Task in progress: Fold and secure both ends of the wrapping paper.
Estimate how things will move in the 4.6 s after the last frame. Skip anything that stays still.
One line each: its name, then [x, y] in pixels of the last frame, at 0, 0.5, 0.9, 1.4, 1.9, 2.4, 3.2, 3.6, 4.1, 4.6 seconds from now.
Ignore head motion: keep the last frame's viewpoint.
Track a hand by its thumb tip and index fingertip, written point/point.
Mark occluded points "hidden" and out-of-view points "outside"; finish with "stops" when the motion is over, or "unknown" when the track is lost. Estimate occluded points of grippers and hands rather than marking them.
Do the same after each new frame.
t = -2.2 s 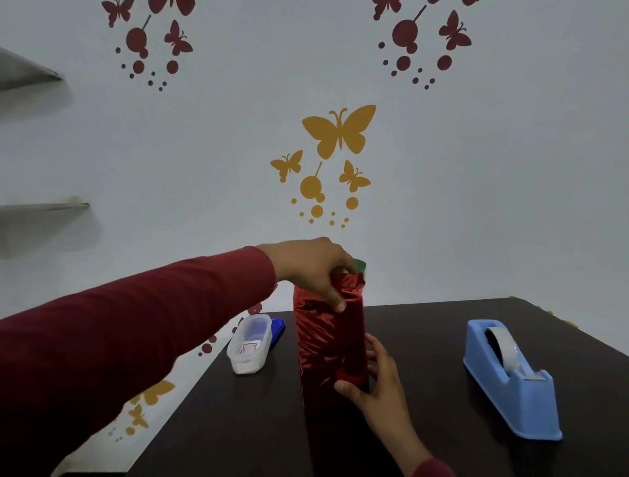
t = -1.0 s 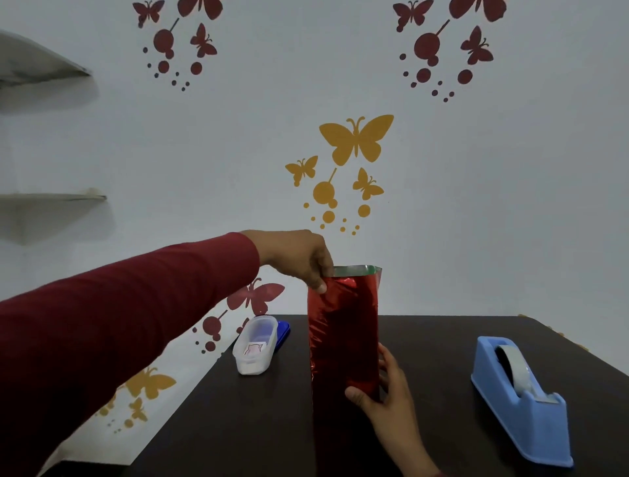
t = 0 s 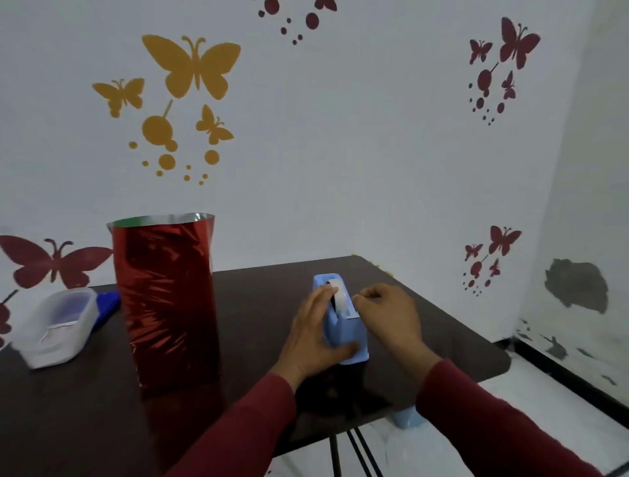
piece of clear tape: hidden hidden hidden hidden hidden [362, 337] [359, 337] [362, 336] [359, 312] [242, 198]
left hand: [361, 336]/[340, 286] [352, 338]/[337, 285] [341, 337]/[340, 285] [343, 338]/[342, 289] [339, 338]/[347, 300] [357, 339]/[356, 338] [350, 335]/[348, 335] [349, 332]/[348, 320] [334, 321]/[335, 307] [180, 218]/[186, 203]
right hand: [360, 299]/[360, 309] [338, 311]/[341, 318] [348, 311]/[346, 314] [350, 328]/[349, 319] [367, 328]/[353, 335] [381, 320]/[353, 342] [363, 341]/[366, 327] [367, 341]/[366, 330] [363, 321]/[366, 308] [242, 197]/[251, 192]

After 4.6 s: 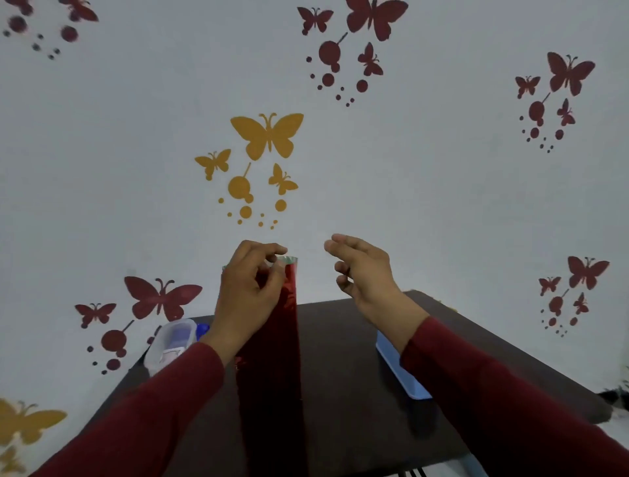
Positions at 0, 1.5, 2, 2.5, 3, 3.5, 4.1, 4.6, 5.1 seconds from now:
box wrapped in red foil paper: [272, 339] [261, 352] [260, 354] [260, 353] [258, 350] [259, 346] [257, 345] [276, 347] [276, 347]
piece of clear tape: [325, 244] [262, 280] [263, 287] [262, 291] [259, 291] [264, 286] stops
left hand: [280, 262]/[284, 250] [266, 301]/[257, 280] [264, 301]/[256, 280] [264, 302]/[256, 282] [261, 303]/[252, 282] [263, 304]/[256, 283] [252, 289]/[251, 274] [320, 276]/[329, 270] [422, 378]/[402, 318]
right hand: [326, 244]/[331, 239] [259, 282]/[271, 279] [263, 285]/[269, 286] [263, 292]/[269, 288] [258, 293]/[267, 276] [256, 289]/[289, 266] [266, 252]/[274, 268] [360, 307]/[359, 318] [415, 339]/[424, 349]

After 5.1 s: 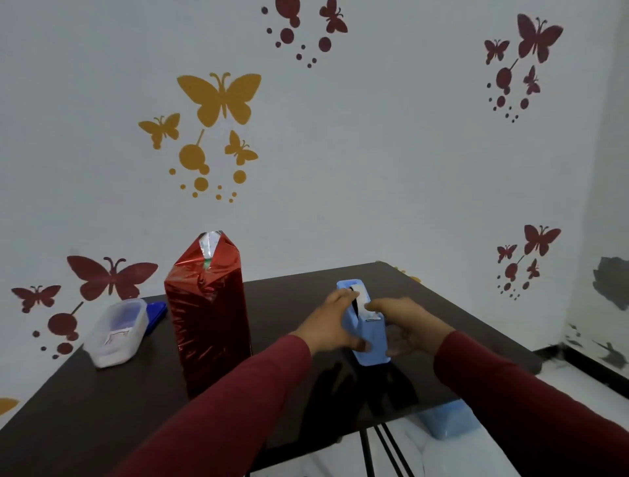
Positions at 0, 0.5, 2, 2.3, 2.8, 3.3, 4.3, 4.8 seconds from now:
box wrapped in red foil paper: [210, 318] [210, 318] [206, 328] [206, 325] [198, 322] [202, 322] [209, 325] [202, 324]
left hand: [371, 347]/[356, 289] [369, 349]/[358, 284] [218, 247]/[204, 238] [221, 246]/[205, 229] [203, 237]/[194, 221] [208, 255]/[187, 230] [205, 270]/[202, 255] [202, 271]/[197, 260]
right hand: [366, 310]/[376, 319] [365, 302]/[369, 307] [231, 261]/[245, 249] [219, 266]/[241, 249] [221, 266]/[219, 263] [223, 264]/[225, 264] [215, 250]/[245, 228] [217, 259]/[167, 221]

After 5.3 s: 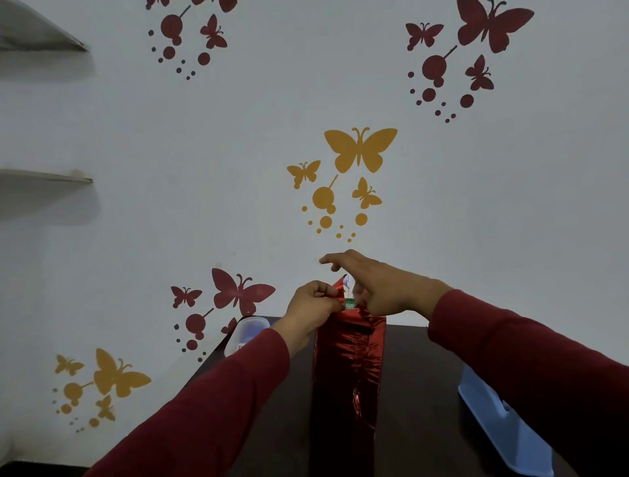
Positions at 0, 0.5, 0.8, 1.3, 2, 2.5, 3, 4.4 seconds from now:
piece of clear tape: [323, 261] [328, 263] [347, 243] hidden hidden hidden hidden [349, 289]
left hand: [343, 308]/[338, 296] [340, 313]/[344, 303] [338, 314]/[345, 304] [357, 279]/[349, 299] [380, 270]/[376, 259] [349, 282]/[352, 273] [353, 303]/[359, 296] [358, 322]/[353, 303]
right hand: [366, 301]/[321, 259] [373, 311]/[326, 263] [384, 300]/[346, 243] [390, 308]/[409, 278] [386, 302]/[397, 294] [356, 314]/[384, 300] [352, 318]/[387, 297] [358, 291]/[360, 293]

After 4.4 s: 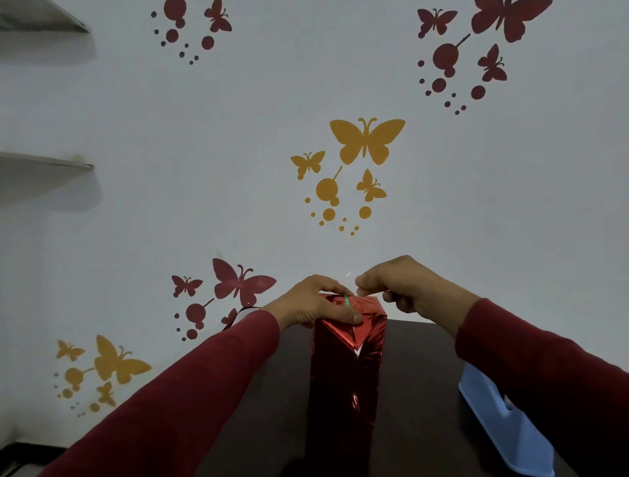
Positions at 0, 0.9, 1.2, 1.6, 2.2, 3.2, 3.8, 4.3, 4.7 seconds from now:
box wrapped in red foil paper: [347, 370] [346, 372] [346, 371] [345, 371] [346, 371] [346, 364] [346, 359] [347, 358] [350, 351]
piece of clear tape: [352, 282] [346, 295] [348, 298] [346, 296] [349, 299] stops
left hand: [359, 316]/[355, 297] [362, 317]/[354, 304] [362, 318]/[358, 299] [360, 317]/[355, 300] [361, 318]/[355, 299] [361, 317]/[359, 297] [338, 293]/[312, 274] [345, 300]/[335, 302] [320, 270]/[312, 256]
right hand: [361, 285]/[363, 286] [356, 292]/[357, 296] [352, 296]/[359, 297] [357, 297]/[356, 299] [359, 294]/[354, 296] [349, 301]/[357, 292] [351, 306]/[357, 288] [355, 307]/[353, 287] [406, 311]/[396, 300]

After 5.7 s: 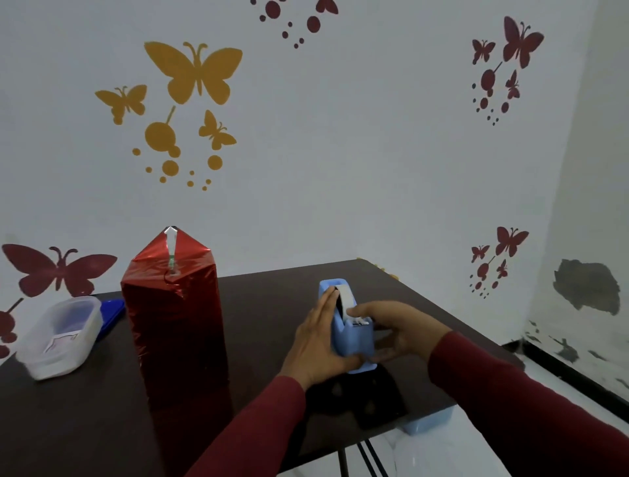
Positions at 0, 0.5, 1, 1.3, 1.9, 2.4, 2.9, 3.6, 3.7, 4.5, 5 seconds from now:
box wrapped in red foil paper: [177, 317] [177, 317] [177, 317] [177, 317] [177, 317] [177, 317] [177, 317] [177, 317] [177, 317] [176, 332] [180, 322]
piece of clear tape: hidden hidden hidden hidden [375, 331] [401, 328] [397, 308] [388, 320] [380, 317] [234, 212] [222, 212]
left hand: [367, 356]/[336, 287] [369, 363]/[342, 287] [356, 356]/[349, 292] [345, 345]/[348, 293] [344, 340]/[345, 296] [399, 324]/[394, 316] [397, 302]/[394, 307] [359, 301]/[366, 292] [344, 296]/[353, 287] [169, 316]/[175, 256] [174, 241]/[172, 238]
right hand: [347, 319]/[353, 325] [349, 305]/[348, 305] [358, 330]/[358, 330] [356, 332]/[356, 327] [375, 334]/[368, 343] [423, 313]/[389, 331] [412, 324]/[408, 309] [395, 333]/[401, 316] [390, 332]/[396, 314] [198, 250]/[234, 208] [200, 256]/[218, 210]

